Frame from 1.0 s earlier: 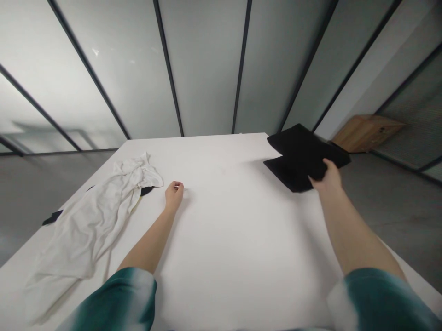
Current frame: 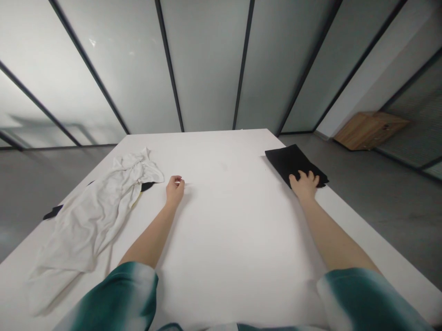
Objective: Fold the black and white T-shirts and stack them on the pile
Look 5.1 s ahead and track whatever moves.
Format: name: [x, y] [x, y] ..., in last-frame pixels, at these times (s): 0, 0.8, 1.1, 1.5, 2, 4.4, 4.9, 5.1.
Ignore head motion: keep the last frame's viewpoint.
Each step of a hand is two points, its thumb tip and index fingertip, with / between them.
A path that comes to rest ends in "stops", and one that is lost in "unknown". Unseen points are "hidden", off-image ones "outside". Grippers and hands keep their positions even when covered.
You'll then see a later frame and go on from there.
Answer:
white T-shirt: [117, 188] [117, 188] [117, 188] [117, 188] [117, 188] [225, 190] [229, 194] [229, 192]
left hand: [182, 181]/[181, 179] [187, 184]/[188, 186] [190, 186]/[191, 188] stops
right hand: [289, 176]/[295, 171] [250, 183]/[247, 180] [251, 184]/[248, 182] [251, 184]/[248, 182] [251, 184]/[248, 182] [252, 183]/[247, 178] [252, 181]/[254, 188] [247, 183]/[248, 182]

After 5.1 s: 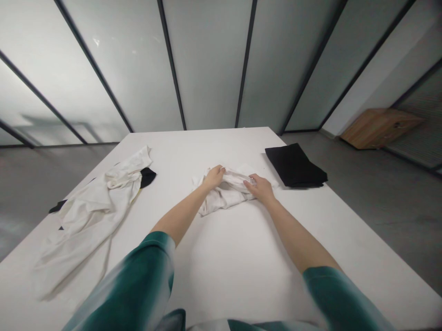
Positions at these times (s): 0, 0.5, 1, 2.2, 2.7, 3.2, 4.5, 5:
white T-shirt: [228, 190] [220, 185] [226, 183] [218, 169] [217, 172] [217, 172] [219, 191] [222, 188]
left hand: [225, 169]/[226, 174] [199, 168]/[196, 170] [177, 170]/[175, 170] [195, 182]/[200, 182] [197, 180]/[201, 189] [208, 190]/[212, 187] [172, 202]/[174, 199] [207, 186]/[204, 176]
right hand: [246, 181]/[248, 181] [263, 173]/[258, 171] [275, 163]/[280, 169] [226, 190]/[225, 192] [224, 183]/[227, 168] [214, 199]/[215, 198] [261, 198]/[259, 199] [241, 187]/[242, 177]

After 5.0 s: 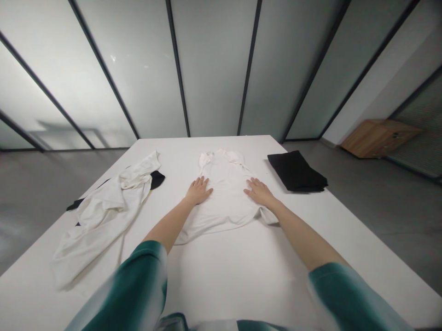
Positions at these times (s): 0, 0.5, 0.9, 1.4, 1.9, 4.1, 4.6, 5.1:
left hand: [212, 190]/[208, 180] [202, 193]/[193, 182] [200, 188]/[194, 177] [199, 197]/[194, 187] [205, 213]/[203, 196] [211, 188]/[208, 182] [208, 187]/[204, 179] [207, 183]/[204, 176]
right hand: [244, 191]/[246, 182] [247, 199]/[248, 188] [251, 190]/[251, 183] [258, 196]/[256, 190] [252, 211]/[252, 197] unknown

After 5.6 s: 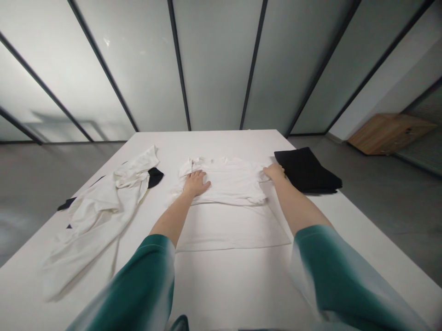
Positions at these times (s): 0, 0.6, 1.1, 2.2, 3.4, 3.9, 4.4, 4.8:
white T-shirt: [228, 200] [228, 198] [227, 198] [227, 199] [217, 200] stops
right hand: [265, 169]/[270, 168] [265, 154]/[265, 152] [247, 162]/[246, 161] [239, 176]/[243, 167] [235, 188]/[237, 178] unknown

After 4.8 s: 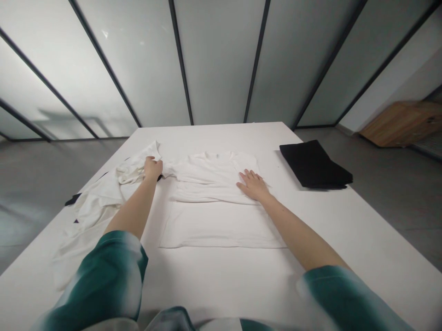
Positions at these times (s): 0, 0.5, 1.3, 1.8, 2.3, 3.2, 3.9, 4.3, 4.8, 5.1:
white T-shirt: [218, 196] [218, 195] [218, 195] [217, 195] [217, 195] [221, 195] [226, 194] [225, 192] [223, 186] [224, 186]
left hand: [160, 162]/[156, 159] [166, 173]/[162, 175] [163, 170]/[162, 164] [168, 168]/[164, 167] [171, 155]/[167, 154] [203, 179]/[200, 170] [208, 168]/[206, 165] [209, 175]/[204, 173] [208, 165]/[204, 160] [207, 185]/[202, 174]
right hand: [238, 183]/[240, 173] [238, 183]/[240, 174] [238, 183]/[240, 174] [238, 183]/[240, 174] [238, 183]/[240, 174] [237, 184]/[240, 174] [239, 167]/[240, 165] [238, 176]/[242, 173] [237, 166]/[239, 159] [240, 187]/[244, 176]

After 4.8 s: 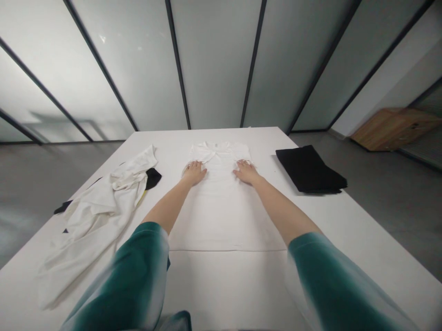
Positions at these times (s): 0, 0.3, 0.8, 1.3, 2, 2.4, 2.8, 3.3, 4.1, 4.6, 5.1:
white T-shirt: [221, 191] [222, 191] [222, 192] [223, 185] [223, 184] [223, 188] [223, 190] [224, 191] [224, 194] [227, 207] [225, 190]
left hand: [205, 170]/[201, 164] [205, 191]/[199, 179] [204, 194]/[195, 181] [204, 182]/[196, 172] [204, 181]/[197, 171] unknown
right hand: [235, 171]/[237, 163] [237, 192]/[241, 180] unknown

